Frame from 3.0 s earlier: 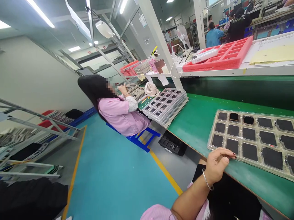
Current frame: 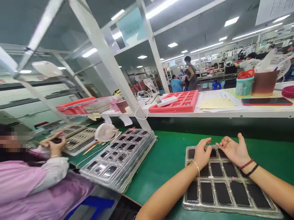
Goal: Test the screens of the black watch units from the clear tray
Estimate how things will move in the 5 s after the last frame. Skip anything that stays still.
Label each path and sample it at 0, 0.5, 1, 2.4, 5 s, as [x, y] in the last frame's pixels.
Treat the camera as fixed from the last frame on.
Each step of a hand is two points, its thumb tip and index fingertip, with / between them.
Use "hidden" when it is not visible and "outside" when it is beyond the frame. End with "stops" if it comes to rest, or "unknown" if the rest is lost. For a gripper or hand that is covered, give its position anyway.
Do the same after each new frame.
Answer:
yellowish plastic tray with black pads: [225, 179] [225, 179] [225, 179] [216, 174] [166, 166]
stack of clear trays of watches: hidden hidden hidden outside [282, 194]
left hand: [211, 147]/[213, 139] [221, 165]/[226, 154] [221, 164]/[225, 157] [213, 151]/[214, 149] [149, 181]/[156, 176]
right hand: [238, 132]/[230, 139] [240, 134]/[228, 143] [237, 139]/[225, 146] outside outside/[246, 213]

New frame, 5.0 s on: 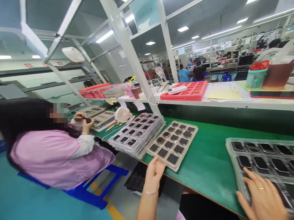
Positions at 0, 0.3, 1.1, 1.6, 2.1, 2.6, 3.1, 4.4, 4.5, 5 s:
stack of clear trays of watches: [269, 171] [249, 167] [235, 166] [230, 163] stops
black square watch unit: [238, 146] [215, 141] [207, 138] [206, 138] [204, 137] [211, 130] [214, 125] [215, 131] [215, 132] [215, 133]
black square watch unit: [252, 147] [225, 142] [217, 140] [216, 140] [223, 133] [225, 135] [228, 128] [227, 133] stops
left hand: [160, 153]/[165, 151] [153, 164]/[150, 155] [206, 131]/[209, 123] [210, 132]/[210, 130] [207, 141]/[205, 136] [213, 128]/[214, 127] [213, 124]/[216, 123] [217, 132]/[218, 128] [217, 130]/[218, 129] [218, 133]/[218, 130]
right hand: [237, 196]/[236, 180] [209, 194]/[204, 168] [254, 145]/[259, 137] [216, 140]/[216, 139] [220, 132]/[224, 132] [223, 133]/[220, 134] [230, 128]/[225, 125] [226, 132]/[222, 130] [226, 131]/[222, 132] [224, 135]/[221, 133]

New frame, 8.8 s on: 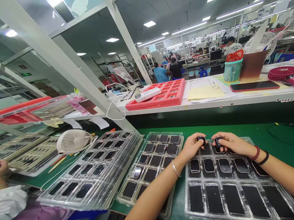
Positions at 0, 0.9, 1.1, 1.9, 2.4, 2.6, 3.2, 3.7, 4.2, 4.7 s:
left hand: [205, 140]/[206, 137] [205, 141]/[206, 137] [204, 142]/[205, 135] [204, 146]/[206, 136] [204, 146]/[206, 135] [205, 144]/[206, 136] [203, 147]/[207, 135] [205, 146]/[207, 134] stops
right hand: [217, 141]/[212, 140] [216, 142]/[212, 141] [218, 144]/[211, 137] [218, 148]/[210, 139] [218, 147]/[210, 139] [218, 146]/[210, 139] [221, 147]/[210, 139] [219, 148]/[210, 139] [217, 147]/[210, 140] [217, 145]/[211, 142]

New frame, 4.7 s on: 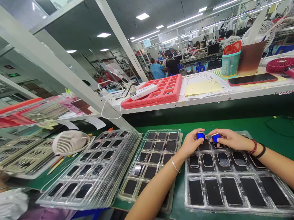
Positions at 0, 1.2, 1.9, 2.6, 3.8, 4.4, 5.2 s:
left hand: [205, 140]/[205, 131] [207, 138]/[206, 135] [203, 133]/[205, 131] [204, 136]/[204, 129] [206, 139]/[203, 129] stops
right hand: [215, 141]/[209, 137] [214, 138]/[208, 138] [215, 139]/[213, 141] [215, 141]/[212, 137] [216, 142]/[210, 137] [216, 143]/[212, 138] [216, 141]/[209, 135]

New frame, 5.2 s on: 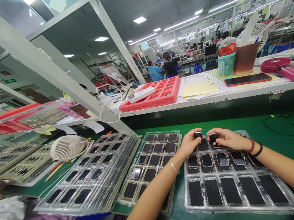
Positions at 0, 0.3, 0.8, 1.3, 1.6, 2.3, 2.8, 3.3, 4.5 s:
black square watch unit: [198, 136] [198, 135] [195, 131] [191, 127] [198, 133] [199, 135] stops
black square watch unit: [214, 137] [213, 137] [215, 129] [219, 124] [215, 130] [216, 135] stops
left hand: [202, 139]/[202, 130] [202, 141]/[202, 129] [201, 137]/[196, 126] [189, 126]/[195, 127] [202, 140]/[199, 127] [202, 138]/[201, 128] [202, 139]/[202, 130] [203, 139]/[203, 131] [203, 139]/[203, 133]
right hand: [215, 141]/[207, 136] [215, 141]/[207, 136] [216, 136]/[209, 123] [221, 119]/[212, 128] [216, 136]/[210, 126] [215, 139]/[209, 133] [215, 139]/[209, 134] [215, 140]/[210, 135] [214, 139]/[210, 137]

